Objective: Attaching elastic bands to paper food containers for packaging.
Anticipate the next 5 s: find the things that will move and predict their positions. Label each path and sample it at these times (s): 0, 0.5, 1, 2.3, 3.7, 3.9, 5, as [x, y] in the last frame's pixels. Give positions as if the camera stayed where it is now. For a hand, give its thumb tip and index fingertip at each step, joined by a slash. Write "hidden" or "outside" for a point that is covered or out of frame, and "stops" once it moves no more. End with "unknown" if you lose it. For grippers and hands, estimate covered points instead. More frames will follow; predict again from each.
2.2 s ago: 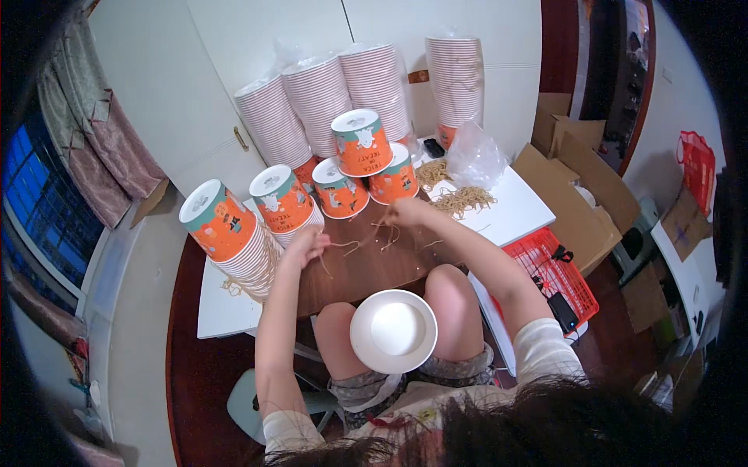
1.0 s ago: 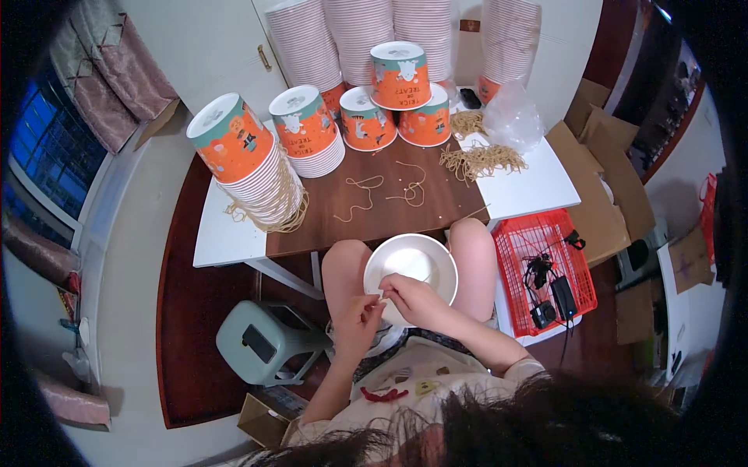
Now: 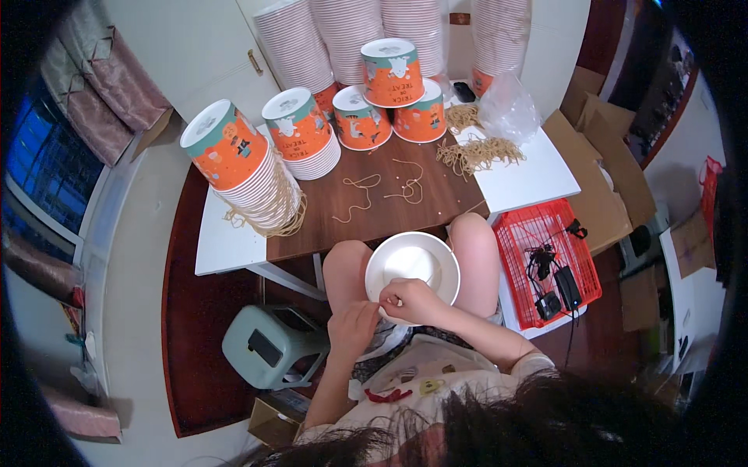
tan elastic string: [381, 306] [370, 292] [369, 293] [362, 279] [375, 279] [374, 279] [363, 276]
left hand: [374, 311]/[374, 306] [364, 299]/[361, 293] [363, 297]/[363, 289] [353, 277]/[356, 275] [353, 288]/[363, 283] [373, 279]/[376, 274] [363, 280]/[366, 283]
right hand: [385, 306]/[384, 300] [379, 291]/[380, 287] [376, 291]/[377, 288] [368, 283]/[364, 279] [380, 276]/[374, 272] [376, 272]/[369, 268] [386, 291]/[386, 289]

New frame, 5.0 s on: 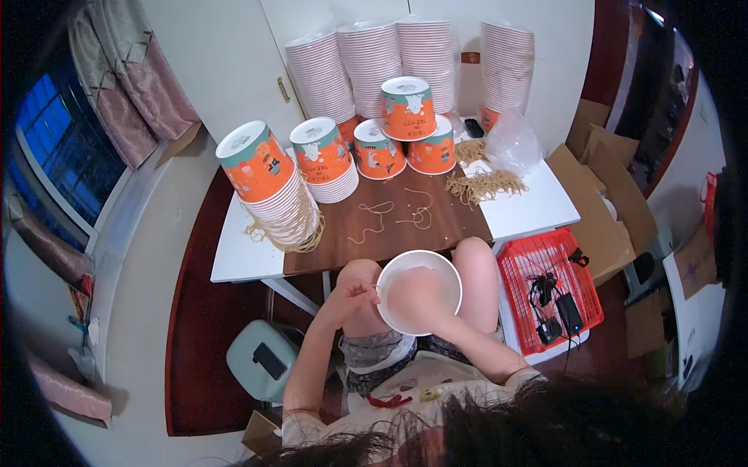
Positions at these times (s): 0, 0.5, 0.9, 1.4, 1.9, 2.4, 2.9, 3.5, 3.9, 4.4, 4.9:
tan elastic string: [374, 290] [379, 295] [376, 296] [378, 301] [379, 299] [379, 301] [383, 302] [386, 303] [381, 303] [378, 303] [375, 303]
left hand: [374, 293]/[376, 296] [373, 297]/[370, 295] [370, 296]/[366, 294] [372, 306]/[371, 300] [376, 302]/[374, 296] [376, 302]/[372, 302] [373, 303]/[367, 301] [377, 306]/[371, 304] [376, 305]/[371, 303] [371, 301]/[363, 300] [363, 301]/[355, 298]

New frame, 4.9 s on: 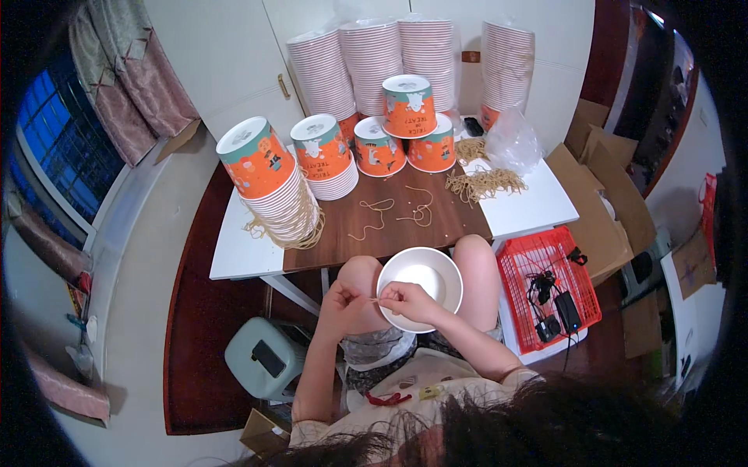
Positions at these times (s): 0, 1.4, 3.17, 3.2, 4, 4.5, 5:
tan elastic string: [375, 300] [381, 303] [387, 338] [387, 337] [384, 316] [380, 278] [363, 297]
left hand: [364, 298]/[355, 294] [378, 306]/[375, 306] [388, 354]/[392, 355] [387, 353]/[392, 354] [358, 307]/[355, 298] [376, 298]/[372, 292] [380, 298]/[377, 293]
right hand: [381, 302]/[383, 303] [386, 304]/[387, 303] [398, 381]/[397, 376] [398, 381]/[397, 376] [406, 335]/[392, 336] [361, 260]/[352, 263] [333, 275]/[323, 280]

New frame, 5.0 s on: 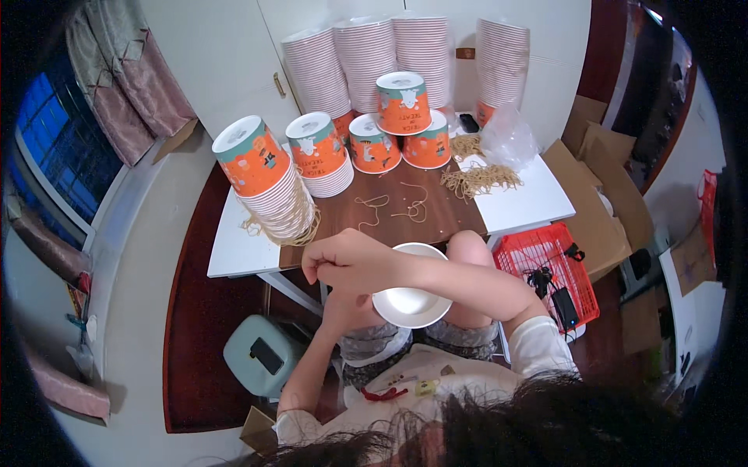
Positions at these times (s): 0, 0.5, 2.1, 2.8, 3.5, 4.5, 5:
tan elastic string: [354, 292] [372, 273] [426, 292] [387, 315] [381, 293] [373, 294] [373, 294]
left hand: [375, 294]/[372, 289] [375, 302]/[364, 298] [416, 312]/[417, 310] [378, 321]/[375, 317] [367, 304]/[362, 297] [367, 300]/[366, 294] [369, 300]/[368, 293]
right hand: [324, 271]/[314, 275] [386, 243]/[375, 249] [443, 274]/[438, 274] [386, 320]/[385, 315] [381, 295]/[384, 294] stops

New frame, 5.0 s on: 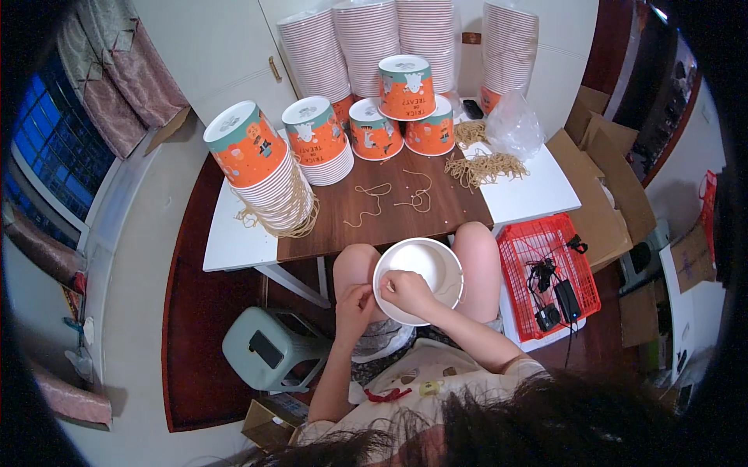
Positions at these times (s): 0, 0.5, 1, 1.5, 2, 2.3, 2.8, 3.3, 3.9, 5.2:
tan elastic string: [376, 288] [376, 289] [377, 290] [377, 289] [377, 289] [377, 288] [364, 289] [371, 273] [388, 272] [404, 256]
left hand: [372, 295]/[371, 287] [371, 295]/[370, 287] [370, 294]/[370, 287] [371, 294]/[371, 286] [373, 294]/[372, 286] [373, 293]/[372, 287] [345, 293]/[346, 293] [367, 281]/[367, 277] [382, 273]/[384, 272] [381, 277]/[383, 278]
right hand: [384, 287]/[387, 287] [384, 286]/[387, 286] [384, 290]/[389, 289] [383, 290]/[389, 290] [382, 288]/[386, 289] [383, 289]/[386, 286] [394, 296]/[391, 280] [376, 281]/[373, 277] [388, 258]/[385, 254] [395, 296]/[401, 293]

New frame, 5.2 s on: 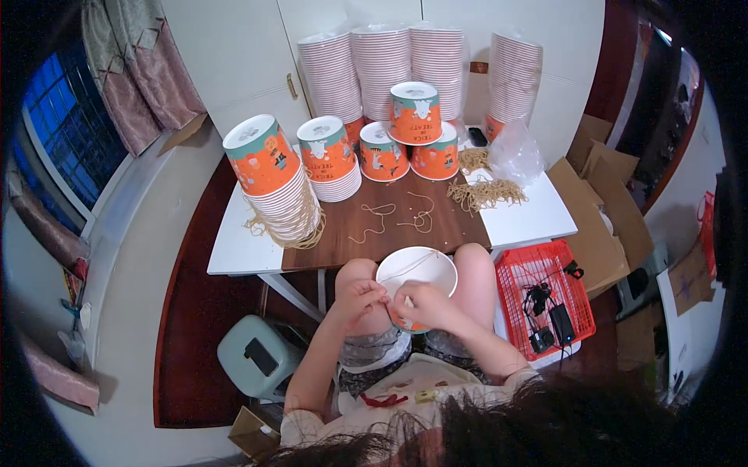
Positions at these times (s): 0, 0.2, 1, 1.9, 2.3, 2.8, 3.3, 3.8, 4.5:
left hand: [382, 290]/[384, 291] [386, 294]/[387, 294] [379, 308]/[375, 305] [386, 311]/[385, 304] [384, 307]/[384, 302] [384, 308]/[390, 309] [386, 306]/[389, 305] [384, 302]/[387, 302] [386, 305]/[387, 297]
right hand: [394, 308]/[400, 305] [388, 328]/[392, 324] [391, 300]/[394, 289] [392, 303]/[393, 293] [392, 304]/[393, 294] [398, 310]/[395, 308] [399, 306]/[400, 300] stops

